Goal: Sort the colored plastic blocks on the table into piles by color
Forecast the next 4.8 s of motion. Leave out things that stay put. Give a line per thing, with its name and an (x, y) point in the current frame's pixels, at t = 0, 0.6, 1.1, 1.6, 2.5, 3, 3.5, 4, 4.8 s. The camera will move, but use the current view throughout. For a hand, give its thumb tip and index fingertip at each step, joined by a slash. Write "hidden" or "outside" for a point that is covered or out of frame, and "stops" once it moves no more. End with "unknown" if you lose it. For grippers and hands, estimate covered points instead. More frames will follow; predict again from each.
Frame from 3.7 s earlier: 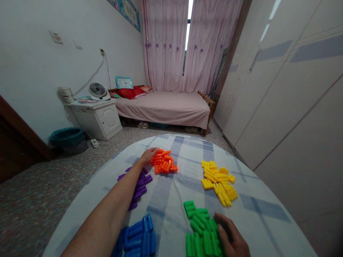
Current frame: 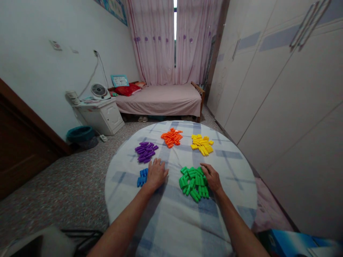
left hand: (168, 170)/(166, 166) (180, 178)/(180, 169) (188, 180)/(187, 172) (122, 163)/(122, 160) (107, 172)/(105, 176) unknown
right hand: (203, 168)/(200, 165) (201, 168)/(198, 167) (202, 168)/(200, 168) (222, 167)/(222, 164) (225, 168)/(222, 164) (224, 168)/(222, 165) stops

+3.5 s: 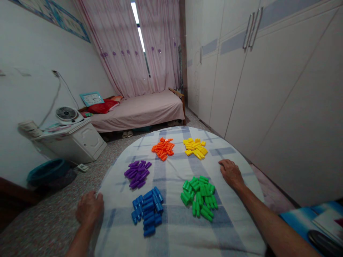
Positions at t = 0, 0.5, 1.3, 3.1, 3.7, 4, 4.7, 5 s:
green plastic blocks: (199, 197) (199, 197) (201, 197) (180, 177) (184, 174) (182, 175) (178, 172) (177, 172)
right hand: (222, 166)/(219, 163) (222, 166)/(219, 163) (220, 167)/(217, 163) (183, 172)/(181, 164) (196, 168)/(199, 161) (194, 184)/(195, 172) (182, 193)/(176, 181) (183, 190)/(176, 181)

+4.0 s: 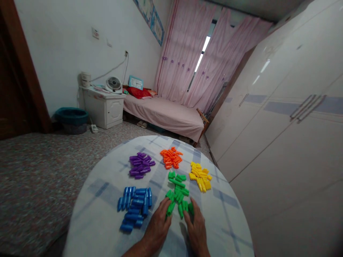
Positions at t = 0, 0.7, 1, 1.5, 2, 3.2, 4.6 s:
green plastic blocks: (178, 194) (177, 188) (176, 188) (174, 186) (174, 187) (177, 185) (184, 190)
blue plastic blocks: (135, 206) (135, 206) (135, 206) (135, 206) (135, 206) (135, 206) (151, 200)
left hand: (169, 215)/(172, 201) (173, 214)/(172, 197) (172, 212)/(174, 198) (173, 218)/(177, 209) (171, 215)/(175, 210) (166, 208)/(170, 206) (148, 207)/(152, 192)
right hand: (186, 212)/(191, 200) (170, 212)/(171, 196) (173, 210)/(171, 195) (178, 185)/(180, 177) (178, 185)/(179, 177) (174, 194)/(173, 189) (198, 202)/(194, 198)

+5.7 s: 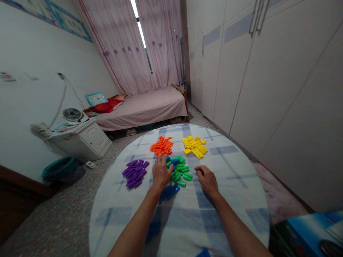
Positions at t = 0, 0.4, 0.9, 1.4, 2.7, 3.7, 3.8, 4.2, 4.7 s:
blue plastic blocks: (169, 166) (166, 177) (169, 178) (167, 180) (169, 180) (172, 164) (174, 164) (168, 169) (168, 169)
left hand: (172, 165)/(169, 156) outside/(213, 253) (177, 193)/(178, 181) (161, 206)/(157, 189) (172, 196)/(166, 183) (175, 167)/(170, 162) (177, 163)/(172, 159) (165, 165)/(161, 158) (145, 179)/(138, 168)

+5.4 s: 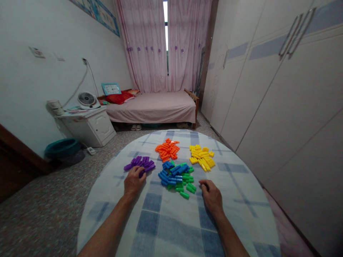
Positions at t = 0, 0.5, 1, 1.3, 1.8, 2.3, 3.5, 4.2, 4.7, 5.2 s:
purple plastic blocks: (140, 166) (140, 164) (177, 159) (179, 158) (180, 162) stops
left hand: (144, 173)/(145, 169) (145, 169)/(146, 167) (174, 160)/(175, 157) (181, 161)/(180, 157) (153, 165)/(152, 155) (152, 163)/(153, 157) (168, 156)/(171, 150) (185, 159)/(187, 155) (137, 166)/(135, 161) (154, 181)/(153, 170)

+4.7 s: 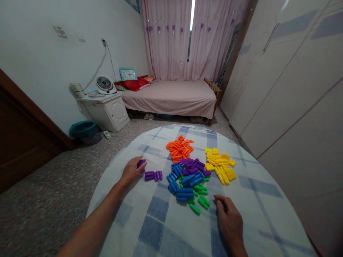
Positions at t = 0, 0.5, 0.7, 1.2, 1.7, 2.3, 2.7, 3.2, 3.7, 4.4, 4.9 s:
left hand: (145, 163)/(144, 156) (162, 182)/(162, 170) (161, 178)/(161, 169) (158, 167)/(159, 163) (184, 172)/(185, 167) (157, 179)/(155, 170) (159, 178)/(159, 172) (187, 176)/(189, 166) (155, 160)/(156, 159) (162, 162)/(161, 161) (162, 162)/(162, 161)
right hand: (218, 200)/(215, 197) (219, 201)/(215, 198) (219, 201)/(214, 198) (219, 201)/(214, 198) (219, 200)/(214, 198) (218, 200)/(213, 197) (219, 201)/(213, 198) (219, 201)/(213, 198) (219, 201)/(213, 198) (220, 174)/(225, 164) (220, 171)/(219, 165)

